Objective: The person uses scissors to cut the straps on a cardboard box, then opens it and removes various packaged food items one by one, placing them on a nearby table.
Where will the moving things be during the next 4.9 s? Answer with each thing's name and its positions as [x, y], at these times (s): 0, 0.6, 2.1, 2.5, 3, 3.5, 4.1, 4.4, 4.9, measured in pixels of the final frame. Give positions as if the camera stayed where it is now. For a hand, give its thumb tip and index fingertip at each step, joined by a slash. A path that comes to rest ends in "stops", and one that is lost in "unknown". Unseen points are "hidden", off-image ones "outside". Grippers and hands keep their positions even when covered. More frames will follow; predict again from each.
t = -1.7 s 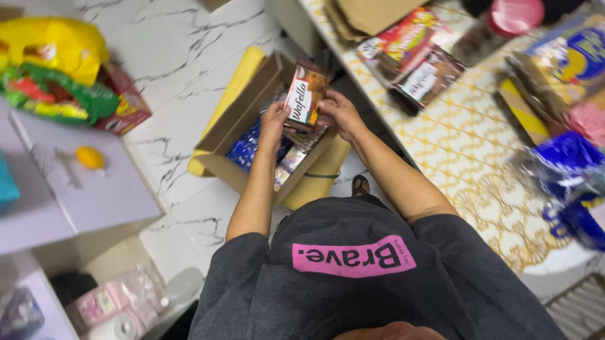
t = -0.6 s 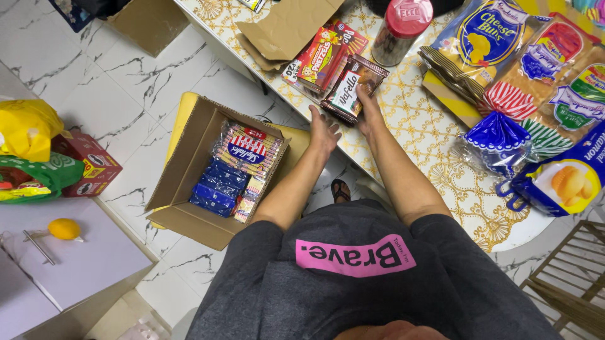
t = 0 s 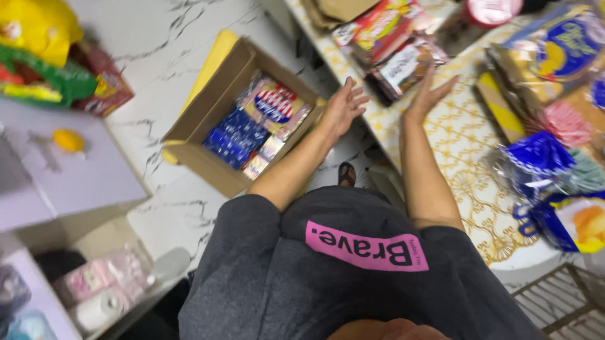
SkyFlakes cracker pack: [275, 105] [277, 110] [364, 106] [454, 125] [454, 110] [467, 106] [446, 127] stops
yellow Fudgee Barr pack: hidden hidden [275, 102] [275, 102] [275, 102] [275, 102] [275, 102] [275, 102] [293, 129]
left hand: [348, 79]/[354, 80] [275, 124]/[275, 136] [332, 135]/[322, 137] [426, 145]/[424, 113] [429, 115]/[418, 100] [422, 121]/[397, 104] [226, 111]/[227, 105] [253, 118]/[255, 118] [267, 120]/[266, 113]
right hand: [431, 68]/[459, 74] [284, 115]/[294, 105] [387, 117]/[390, 100] [479, 139]/[476, 128] [479, 124]/[485, 120] [477, 121]/[527, 114] [277, 138]/[269, 124] [269, 140]/[270, 126] [299, 131]/[303, 136]

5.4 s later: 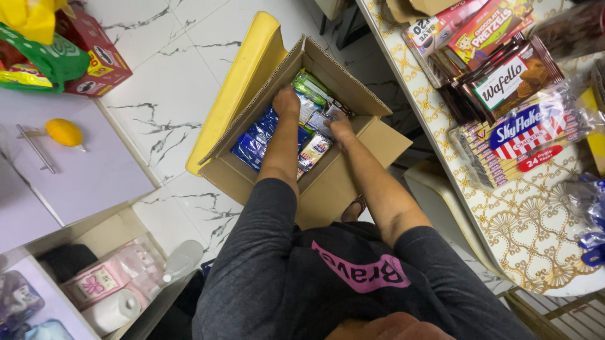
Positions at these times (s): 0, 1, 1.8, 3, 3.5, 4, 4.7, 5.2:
yellow Fudgee Barr pack: [312, 110] [386, 104] [513, 167] [549, 178] stops
green Fudgee Barr pack: [316, 91] [316, 91] [316, 91] [316, 91] [317, 102] [329, 103] [327, 101] [350, 95]
left hand: [290, 88]/[291, 90] [407, 174]/[415, 151] [507, 179]/[500, 166] [346, 112]/[348, 103] [326, 104]/[319, 95] [307, 91]/[296, 83] [309, 88]/[310, 90] [348, 110]/[346, 110]
right hand: [323, 121]/[329, 111] [457, 139]/[441, 105] [543, 187]/[540, 172] [417, 135]/[421, 118] [327, 111]/[331, 93] [344, 107]/[354, 91] [341, 115]/[349, 95] [355, 122]/[382, 76]

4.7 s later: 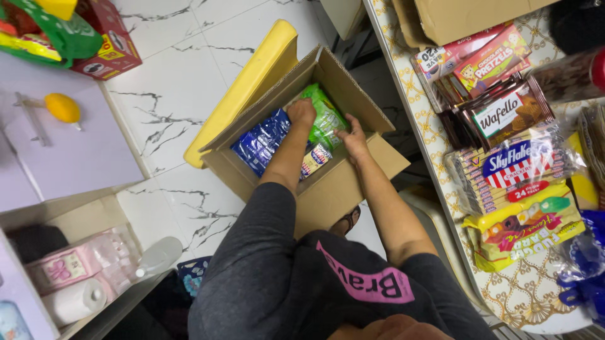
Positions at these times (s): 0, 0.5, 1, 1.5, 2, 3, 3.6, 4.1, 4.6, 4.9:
green Fudgee Barr pack: [324, 115] [347, 115] [510, 212] [525, 216] [522, 210] [526, 224] stops
blue Oreo BTS pack: [278, 126] [278, 126] [278, 126] [278, 126] [278, 126] [278, 126] [294, 133] [304, 119] [295, 122] [291, 122]
left hand: [309, 100]/[309, 102] [340, 125]/[338, 125] [508, 199]/[536, 166] [483, 217]/[497, 193] [475, 217]/[463, 195] [294, 115]/[293, 118] [278, 125]/[280, 126] [289, 125]/[284, 123] [290, 120]/[289, 119] [289, 121]/[287, 119]
right hand: [335, 131]/[346, 113] [346, 140]/[380, 100] [506, 240]/[531, 212] [533, 230]/[537, 222] [523, 226]/[532, 221] [308, 143]/[306, 129] [297, 133]/[302, 113] [297, 131]/[307, 116] [300, 123]/[300, 109] [301, 130]/[310, 104]

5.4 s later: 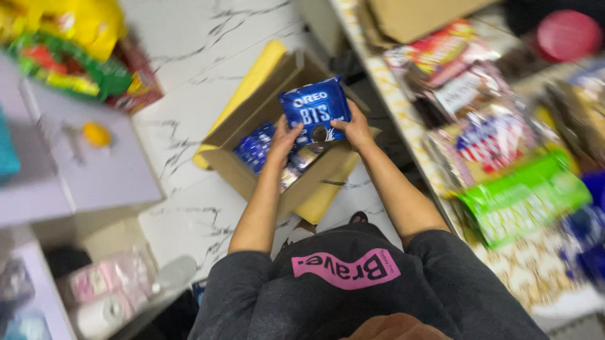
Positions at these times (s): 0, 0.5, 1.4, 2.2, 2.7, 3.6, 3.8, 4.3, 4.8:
blue Oreo BTS pack: [315, 112] [565, 256] [532, 258] [545, 262] stops
blue Oreo BTS pack: [268, 137] [268, 137] [268, 137] [268, 137] [287, 144] [334, 120] [430, 158] [562, 283] [582, 283]
left hand: [303, 124]/[286, 112] [513, 241]/[512, 225] [506, 265]/[502, 271] [273, 124]/[277, 124] [267, 137]/[278, 142] [317, 132]/[300, 112] [392, 165]/[387, 136] [526, 275]/[534, 240] [533, 273]/[545, 248]
right hand: [331, 124]/[340, 98] [561, 281]/[583, 268] [518, 272]/[557, 285] [296, 149]/[291, 133] [289, 150]/[293, 130] [352, 130]/[364, 102] [456, 181]/[471, 153] [568, 306]/[571, 299] [590, 285]/outside

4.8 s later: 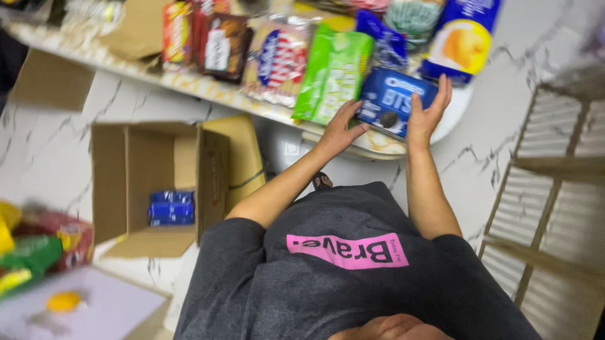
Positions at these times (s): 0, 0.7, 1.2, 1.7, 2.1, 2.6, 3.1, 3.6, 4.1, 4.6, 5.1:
blue Oreo BTS pack: [394, 102] [328, 104] [328, 104] [328, 104] [328, 104] [328, 104] hidden hidden hidden hidden hidden
blue Oreo BTS pack: [172, 198] [172, 198] [190, 203] [184, 193] [180, 193] [142, 142] [385, 92] [395, 95] [389, 86] stops
blue Oreo Original pack: [172, 210] [172, 210] [172, 210] [172, 210] [172, 210] [172, 210] [172, 210] [172, 210] [172, 210] [171, 210] [182, 193]
left hand: [366, 126]/[359, 101] [137, 203]/[151, 199] [157, 210]/[180, 202] [162, 206]/[186, 195] [156, 203]/[170, 199] [139, 166]/[127, 158] [348, 107]/[342, 82] [371, 109]/[363, 83] [121, 161]/[123, 154] [148, 192]/[165, 197] [156, 181]/[168, 182]
right hand: [413, 95]/[441, 77] [181, 204]/[172, 196] [190, 202]/[194, 197] [176, 195]/[182, 179] [189, 191]/[184, 180] [157, 141]/[149, 111] [416, 101]/[415, 91] [411, 99]/[444, 84] [160, 148]/[146, 137] [181, 203]/[174, 188] [185, 198]/[179, 183]

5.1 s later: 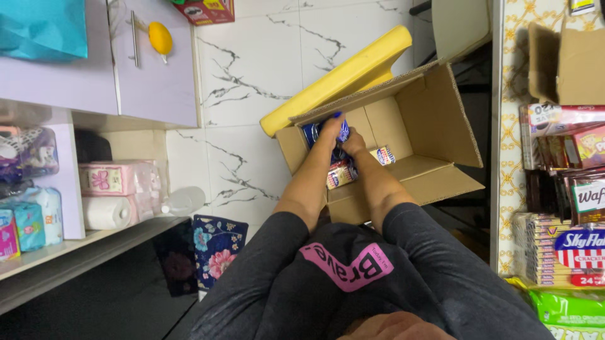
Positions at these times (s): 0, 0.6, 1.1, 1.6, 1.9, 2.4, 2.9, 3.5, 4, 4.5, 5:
blue Oreo Original pack: [337, 133] [393, 130] outside outside outside outside outside outside outside hidden hidden
blue Oreo BTS pack: [311, 135] [311, 135] [311, 135] [311, 135] [311, 135] [311, 135] [303, 137] [320, 142] [459, 190] outside outside
left hand: [346, 109]/[344, 115] [362, 125]/[350, 95] [566, 326]/[591, 299] outside/[571, 330] outside [355, 112]/[351, 106] [326, 127]/[320, 129] [336, 130]/[331, 132] [415, 175]/[413, 146] outside/[575, 337] outside
right hand: [335, 144]/[346, 126] [415, 145]/[417, 122] outside outside outside [384, 177]/[384, 161] [310, 156]/[315, 146] [325, 146]/[334, 135] [475, 216]/[486, 187] outside outside

